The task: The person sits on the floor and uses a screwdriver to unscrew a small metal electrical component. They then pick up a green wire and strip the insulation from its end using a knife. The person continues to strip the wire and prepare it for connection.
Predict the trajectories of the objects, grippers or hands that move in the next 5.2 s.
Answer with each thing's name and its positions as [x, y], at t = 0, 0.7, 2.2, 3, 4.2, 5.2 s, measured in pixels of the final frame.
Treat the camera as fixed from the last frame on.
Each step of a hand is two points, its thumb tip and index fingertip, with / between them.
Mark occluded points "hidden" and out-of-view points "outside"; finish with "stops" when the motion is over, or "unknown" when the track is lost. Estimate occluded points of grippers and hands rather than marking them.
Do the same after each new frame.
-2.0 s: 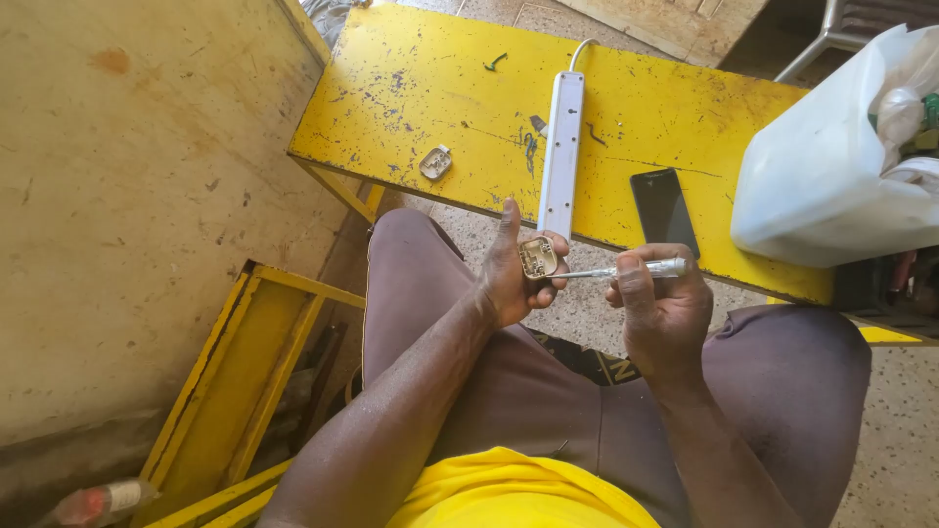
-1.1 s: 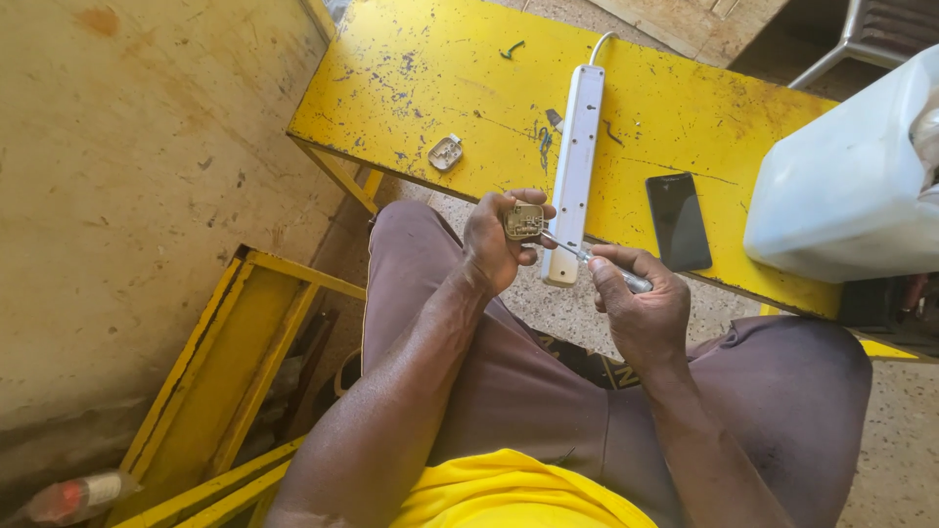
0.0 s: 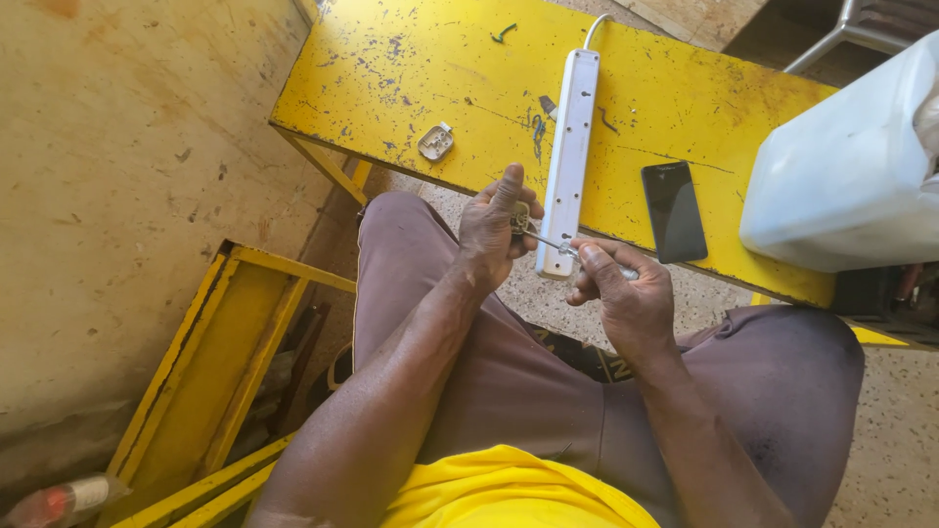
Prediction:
open electrical plug body: [519, 219] [524, 223] hidden hidden [551, 248] [553, 259]
clear-handled screwdriver: [582, 257] [593, 259] [564, 275] [572, 278] [629, 273] [625, 283]
left hand: [513, 165]/[527, 197] [503, 166]/[542, 204] [565, 211]/[585, 229] [560, 211]/[582, 232] [523, 195]/[573, 228] [575, 247]/[582, 244]
right hand: [585, 249]/[575, 239] [599, 257]/[593, 242] [552, 271]/[560, 262] [551, 270]/[555, 265] [591, 255]/[583, 252] [615, 246]/[595, 257]

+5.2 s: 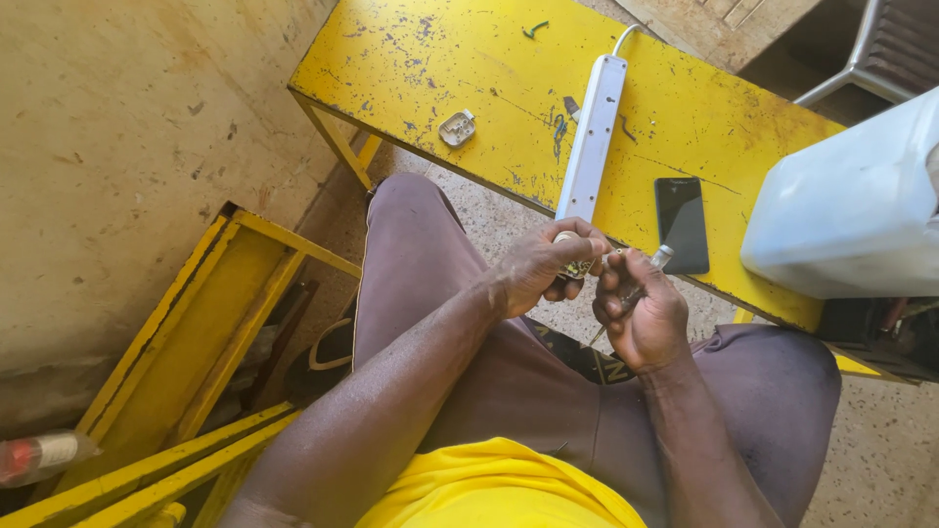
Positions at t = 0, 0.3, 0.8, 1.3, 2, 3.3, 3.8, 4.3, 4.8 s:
open electrical plug body: [572, 255] [572, 257] [574, 253] [569, 250] [566, 246] [559, 249] [560, 247] [560, 243] [555, 240]
clear-handled screwdriver: [640, 286] [639, 285] [650, 279] [656, 276] [653, 268] [643, 264] [645, 267] [636, 264] [638, 246]
small metal plug fuse: [610, 260] [618, 261] [615, 259] [615, 250] [611, 253] [605, 243] [603, 241] [604, 242] [595, 238]
left hand: [596, 246]/[602, 244] [602, 266]/[609, 250] [608, 275]/[607, 255] [606, 249]/[604, 243] [604, 249]/[602, 246] [596, 233]/[595, 235] [599, 230]/[595, 237] [598, 230]/[595, 234] [592, 223]/[586, 230]
right hand: [633, 250]/[613, 258] [624, 252]/[606, 248] [631, 258]/[619, 249] [629, 257]/[620, 244] [620, 256]/[618, 246] [619, 247]/[616, 236] [627, 253]/[618, 239] [614, 242]/[608, 235] [608, 237]/[606, 228]

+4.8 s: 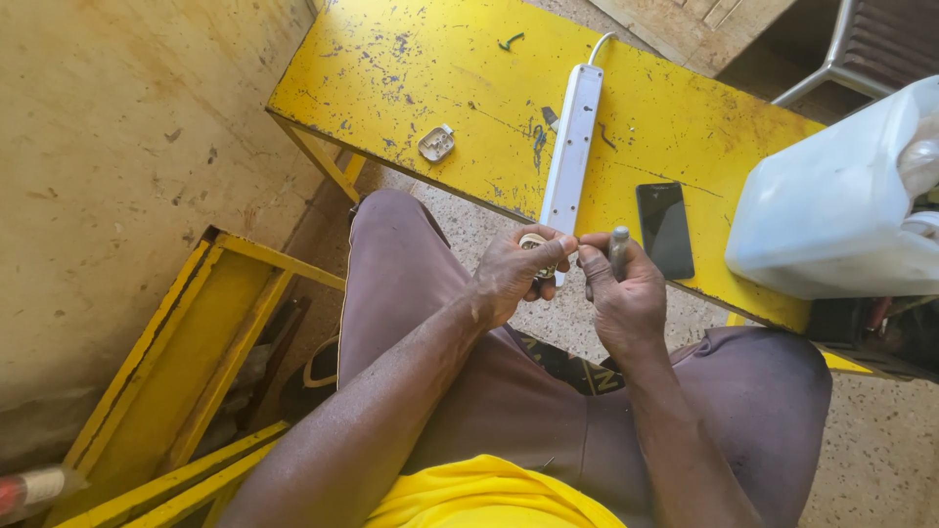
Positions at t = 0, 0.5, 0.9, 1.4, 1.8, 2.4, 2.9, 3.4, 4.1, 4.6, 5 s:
open electrical plug body: [537, 254] [487, 202] [479, 177] [483, 167] [487, 159] [487, 148] [517, 133] [517, 133] [517, 133] [514, 126] [484, 113]
clear-handled screwdriver: [618, 258] [563, 175] [516, 146] [527, 140] [515, 138] [572, 107] [586, 211] [595, 195] [601, 195] [598, 232] [599, 186]
small metal plug fuse: [575, 251] [533, 185] [512, 171] stops
left hand: [570, 237]/[565, 244] [469, 161]/[493, 172] [459, 153]/[473, 149] [463, 150]/[475, 139] [472, 151]/[479, 130] [473, 144]/[468, 117] [477, 192]/[463, 134] [496, 191]/[502, 191] [496, 186]/[494, 164] [514, 131]/[520, 109] [478, 127]/[485, 98]
right hand: [588, 250]/[585, 241] [542, 180]/[541, 180] [517, 161]/[518, 160] [520, 156]/[520, 154] [525, 144]/[520, 148] [558, 110]/[564, 116] [562, 209]/[564, 215] [572, 198]/[572, 200] [577, 193]/[582, 192] [578, 230]/[582, 234] [597, 201]/[613, 182]

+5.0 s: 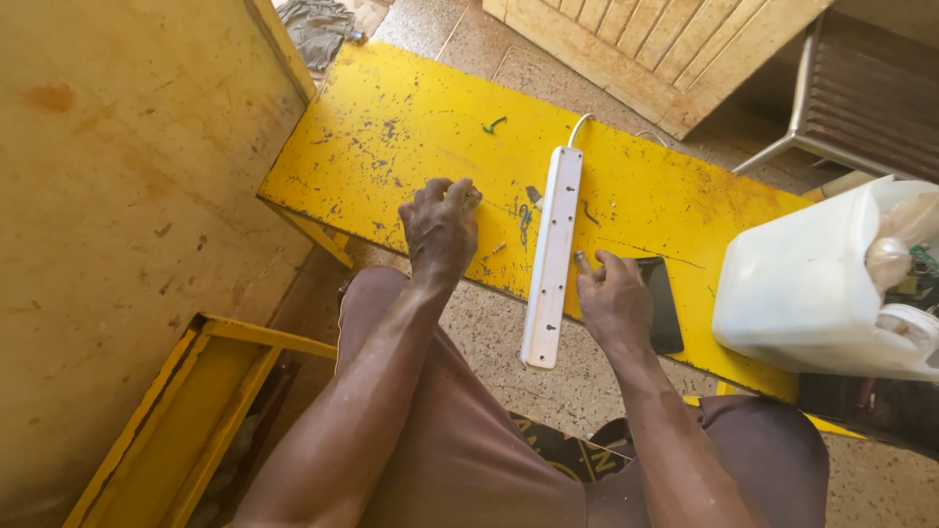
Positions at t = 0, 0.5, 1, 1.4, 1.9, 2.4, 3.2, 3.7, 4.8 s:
short green wire: [493, 125] [493, 125] [491, 132] [512, 208] [552, 357] [545, 373] [489, 306] [482, 282] hidden
short dark wire scrap: [590, 214] [590, 214] [590, 214] [590, 214] [590, 214] [590, 214] [590, 214] hidden [682, 272]
left hand: [465, 210]/[470, 184] [462, 225]/[470, 212] [468, 249]/[478, 238] [469, 246]/[477, 240] [557, 355]/[562, 346] [551, 358]/[538, 358] [501, 307]/[495, 318] [488, 285]/[490, 293] [465, 293]/[464, 273]
right hand: [584, 280]/[597, 258] [579, 212]/[582, 207] [492, 142]/[490, 132] [497, 154]/[501, 158] [561, 349]/[555, 343] [562, 381]/[546, 384] [542, 317]/[527, 334] [611, 200]/[611, 210] [709, 266]/[720, 236]

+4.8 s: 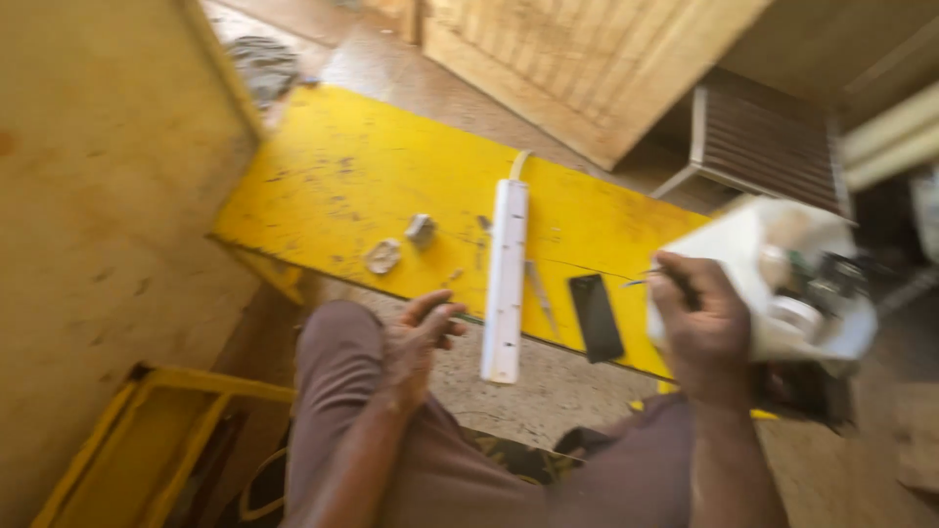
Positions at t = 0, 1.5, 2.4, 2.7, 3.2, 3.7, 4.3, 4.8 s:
short green wire: hidden [540, 382] [559, 388] [554, 387] [554, 391] [554, 395] [543, 374] [534, 358]
left hand: [449, 309]/[447, 291] [542, 381]/[537, 373] [551, 390]/[567, 406] [548, 394]/[547, 398] [564, 414]/[554, 405] [553, 392]/[548, 412] [566, 391]/[571, 425] [528, 364]/[525, 363]
right hand: [658, 275]/[665, 251] [556, 379]/[540, 385] [569, 378]/[554, 384] [568, 376]/[558, 409] [563, 384]/[561, 410] [563, 382]/[553, 408] [590, 373]/[581, 411] [565, 346]/[540, 378]

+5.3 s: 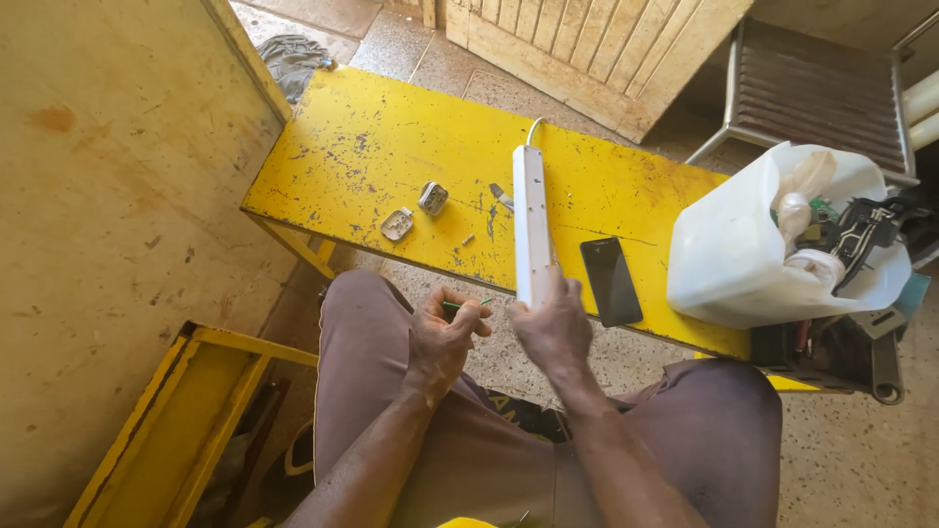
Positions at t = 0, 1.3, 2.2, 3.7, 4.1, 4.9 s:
short green wire: [469, 305] [497, 306] [466, 289] [473, 276] [479, 280] [503, 293]
white power strip: [533, 235] [637, 260] [640, 267] stops
small knife blade: [502, 197] [502, 197] [499, 195] [509, 207] [521, 293] [532, 288]
left hand: [477, 303]/[479, 310] [504, 307]/[499, 305] [461, 295]/[472, 271] [469, 286]/[470, 272] [474, 288]/[480, 283] [482, 300]/[494, 291]
right hand: [520, 308]/[553, 268] [633, 334]/[658, 315] [502, 206]/[514, 197] [502, 194]/[506, 186] [532, 293]/[523, 269] [533, 297]/[533, 290]

